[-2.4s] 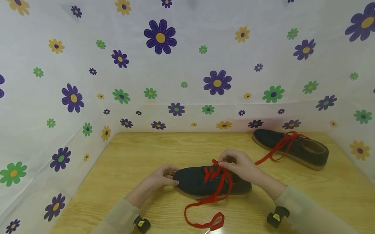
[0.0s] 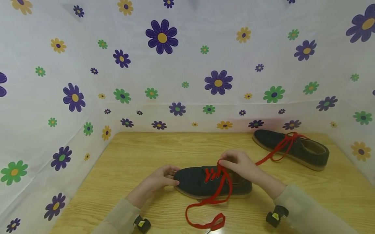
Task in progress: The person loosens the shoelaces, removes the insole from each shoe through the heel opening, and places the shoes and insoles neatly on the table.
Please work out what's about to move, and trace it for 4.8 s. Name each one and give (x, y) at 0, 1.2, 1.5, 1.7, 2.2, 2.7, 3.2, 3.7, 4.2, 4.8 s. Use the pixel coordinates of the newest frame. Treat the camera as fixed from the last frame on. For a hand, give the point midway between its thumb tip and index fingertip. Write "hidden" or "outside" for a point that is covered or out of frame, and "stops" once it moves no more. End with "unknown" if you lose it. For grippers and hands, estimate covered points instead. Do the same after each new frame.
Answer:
right hand: (212, 160) (214, 157) (209, 163) (209, 163) (214, 155) (215, 154) (209, 165) (214, 156) (220, 148) (211, 164)

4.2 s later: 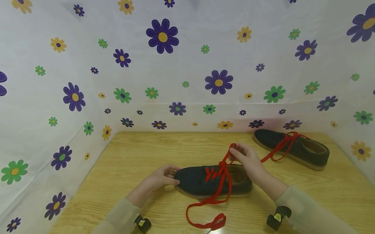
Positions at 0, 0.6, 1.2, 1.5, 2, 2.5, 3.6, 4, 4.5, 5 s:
right hand: (220, 148) (211, 164) (214, 157) (219, 149) (210, 163) (210, 165) (218, 154) (212, 163) (215, 157) (217, 154)

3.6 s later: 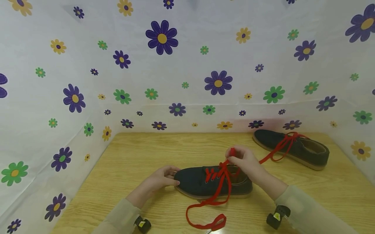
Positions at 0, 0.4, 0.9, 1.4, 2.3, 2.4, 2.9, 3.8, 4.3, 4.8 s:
right hand: (218, 155) (212, 163) (215, 158) (217, 155) (214, 157) (216, 154) (216, 153) (218, 150) (211, 159) (213, 158)

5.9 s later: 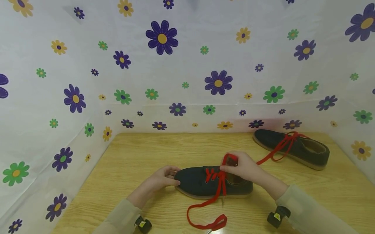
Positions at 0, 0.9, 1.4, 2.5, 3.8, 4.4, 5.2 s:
red shoelace: (222, 178) (222, 176) (222, 176) (221, 175) (219, 190) (219, 190) (218, 195)
right hand: (213, 164) (217, 153) (215, 160) (226, 139) (216, 175) (216, 175) (207, 181)

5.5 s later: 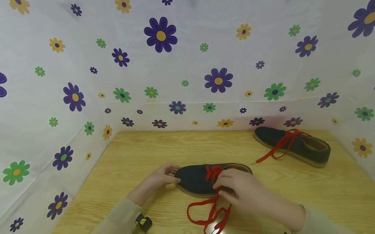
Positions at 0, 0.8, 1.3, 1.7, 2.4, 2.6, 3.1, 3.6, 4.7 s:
tan insole: hidden hidden hidden hidden hidden hidden (229, 171) (230, 173) (238, 172)
right hand: (209, 186) (224, 169) (222, 175) (226, 165) (224, 168) (224, 171) (225, 173) (222, 168) (223, 162)

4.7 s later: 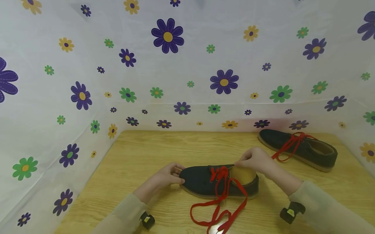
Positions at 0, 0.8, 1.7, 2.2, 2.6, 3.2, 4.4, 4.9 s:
right hand: (228, 163) (235, 164) (241, 170) (241, 172) (242, 173) (245, 175) (250, 171) (253, 171)

